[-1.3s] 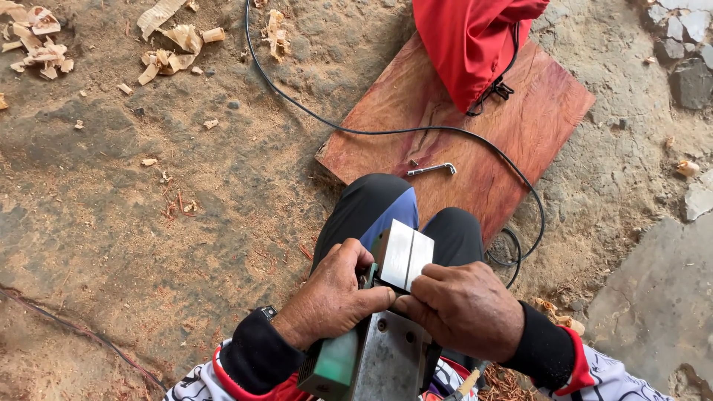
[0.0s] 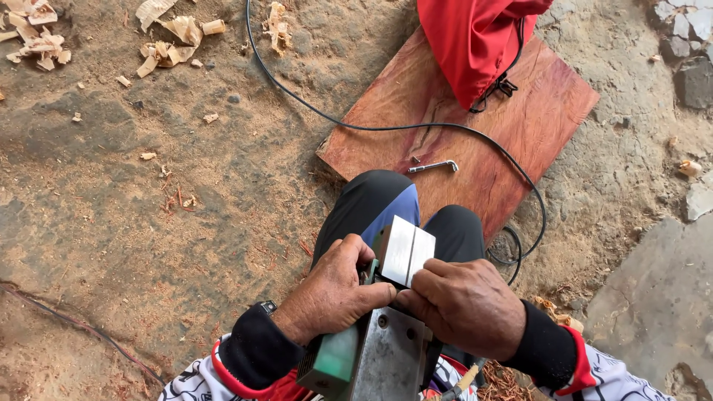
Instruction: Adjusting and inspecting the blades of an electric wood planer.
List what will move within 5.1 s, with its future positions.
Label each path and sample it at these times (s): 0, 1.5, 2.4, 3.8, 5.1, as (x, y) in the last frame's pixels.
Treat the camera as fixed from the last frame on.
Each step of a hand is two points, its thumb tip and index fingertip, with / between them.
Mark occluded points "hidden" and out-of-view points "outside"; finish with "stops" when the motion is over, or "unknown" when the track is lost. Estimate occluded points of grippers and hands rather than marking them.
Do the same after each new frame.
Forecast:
right hand: (404, 305)/(426, 300) (405, 305)/(420, 301) (406, 308)/(416, 300) stops

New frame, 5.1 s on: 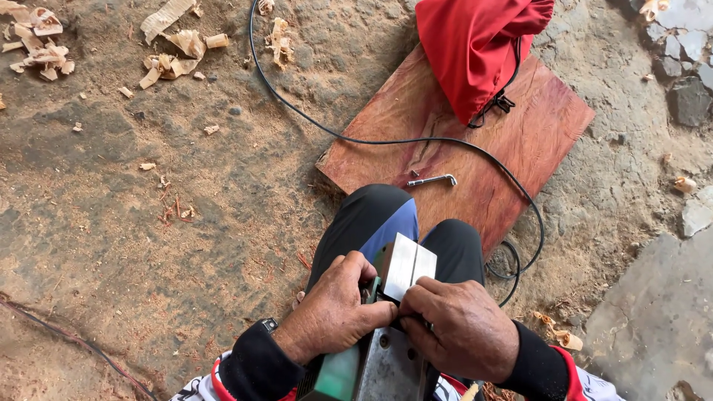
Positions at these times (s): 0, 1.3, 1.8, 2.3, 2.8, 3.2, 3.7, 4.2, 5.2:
green electric wood planer: (385, 348) (386, 344) (383, 350) (383, 349) (381, 349) (381, 351) (380, 347) (367, 340) (369, 379)
left hand: (392, 314)/(368, 277) (392, 310)/(366, 272) (389, 315)/(366, 280) (389, 317)/(365, 282) (388, 318)/(363, 283) (388, 319)/(362, 281) (384, 313)/(361, 280) (368, 301)/(350, 279) (365, 344)/(347, 328)
right hand: (408, 329)/(412, 317) (407, 326)/(412, 313) (404, 333)/(407, 318) (405, 332)/(410, 320) (404, 333)/(408, 319) (402, 332)/(406, 317) (449, 304)/(427, 289) (433, 298)/(399, 285) (399, 358)/(409, 349)

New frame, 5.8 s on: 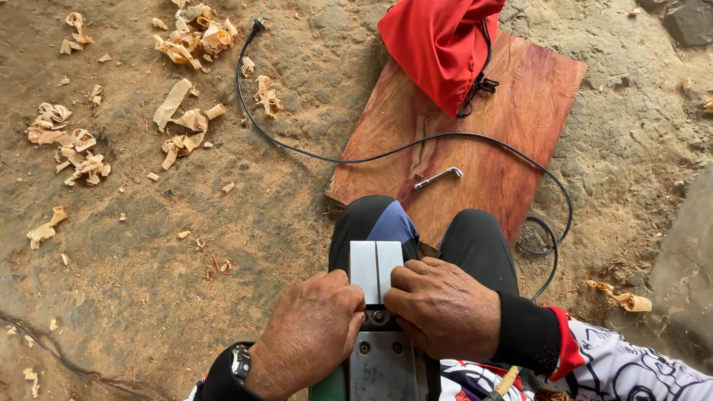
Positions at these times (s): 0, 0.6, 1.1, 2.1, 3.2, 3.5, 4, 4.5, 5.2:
green electric wood planer: (377, 349) (377, 347) (377, 345) (375, 344) (367, 352) (370, 336) (502, 321) (556, 352) outside
left hand: (362, 320)/(354, 314) (367, 318)/(349, 309) (366, 316)/(347, 308) (332, 302)/(329, 296) (318, 321)/(328, 316) (323, 305)/(331, 296) (474, 268)/(493, 282) (550, 294)/(560, 321) (524, 361)/(508, 360)
right hand: (403, 329)/(404, 314) (402, 324)/(407, 311) (402, 322)/(407, 309) (398, 313)/(405, 305) (393, 336)/(395, 316) (411, 298)/(399, 272) (602, 314)/(557, 288) (650, 369)/(615, 337) outside

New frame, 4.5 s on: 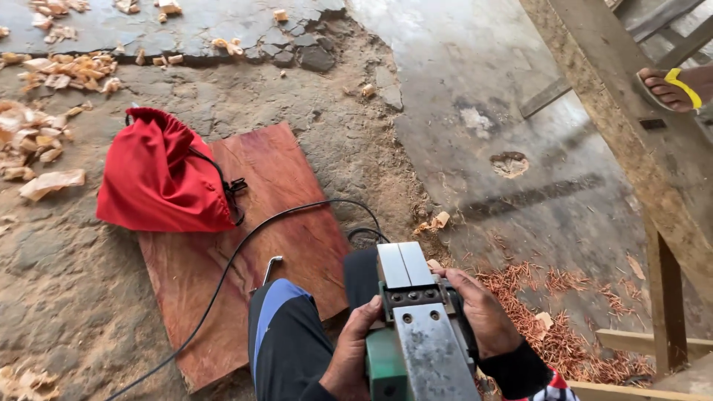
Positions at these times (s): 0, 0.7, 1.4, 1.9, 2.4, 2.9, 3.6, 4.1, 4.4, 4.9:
green electric wood planer: (417, 321) (463, 337) (453, 306) (455, 309) (461, 309) (462, 309) (462, 308) (463, 302) (461, 301) (456, 300)
left hand: (376, 296)/(399, 300) (429, 317)/(425, 325) (428, 290)/(444, 302) (429, 278)/(448, 299) (432, 275)/(447, 299) (434, 275)/(448, 296) (435, 273)/(447, 295) (440, 270)/(441, 261) (440, 270)/(443, 261) (436, 267)/(434, 256)
right hand: (453, 270)/(427, 271) (493, 317)/(481, 314) (485, 283)/(470, 278) (475, 273)/(468, 273) (481, 270)/(474, 271) (479, 277)/(476, 271) (482, 282)/(477, 270) (485, 276)/(480, 265) (490, 264)/(481, 264) (490, 274)/(478, 264)

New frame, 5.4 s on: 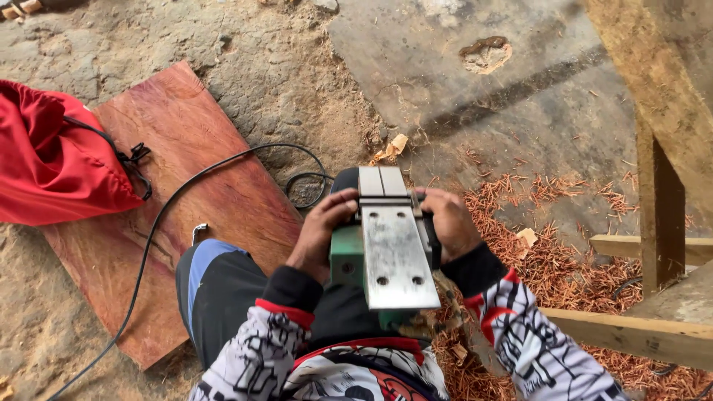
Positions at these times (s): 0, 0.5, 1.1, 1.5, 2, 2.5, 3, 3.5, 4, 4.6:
green electric wood planer: (384, 235) (370, 208) stops
left hand: (351, 205)/(356, 193) (339, 186)/(346, 174) (335, 179)/(341, 171) (334, 177)/(341, 170) (338, 177)/(343, 170) (338, 176)/(343, 169) (336, 176)/(340, 169) (336, 176)/(340, 169) (339, 177)/(341, 169) (338, 177)/(336, 166)
right hand: (422, 202)/(408, 190) (408, 179)/(405, 163) (405, 177)/(395, 167) (406, 176)/(395, 168) (408, 176)/(397, 172) (408, 176)/(397, 174) (406, 175)/(396, 172) (406, 175)/(396, 170) (409, 176)/(397, 171) (410, 175)/(405, 163)

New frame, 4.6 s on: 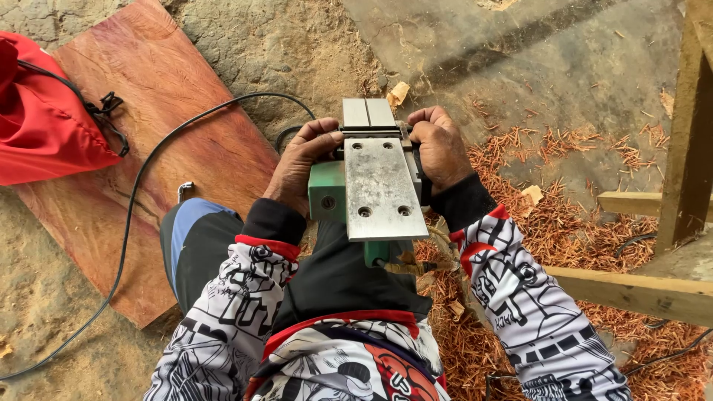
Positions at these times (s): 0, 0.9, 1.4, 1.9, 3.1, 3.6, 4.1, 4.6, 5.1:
green electric wood planer: (371, 169) (370, 167) (371, 167) (371, 167) (371, 169) (371, 168) (373, 172) (382, 208) (392, 272)
left hand: (336, 135)/(334, 123) (336, 133)/(339, 126) (337, 132)/(337, 126) (337, 132)/(337, 127) (337, 132)/(338, 128) (338, 132)/(338, 127) (335, 134)/(335, 126) (347, 164)/(338, 147) (358, 245)/(345, 213)
right hand: (416, 133)/(411, 120) (416, 134)/(402, 127) (416, 135)/(403, 128) (416, 134)/(402, 128) (416, 136)/(403, 129) (416, 136)/(403, 129) (416, 138)/(402, 131) (427, 163)/(418, 145) (441, 232)/(434, 208)

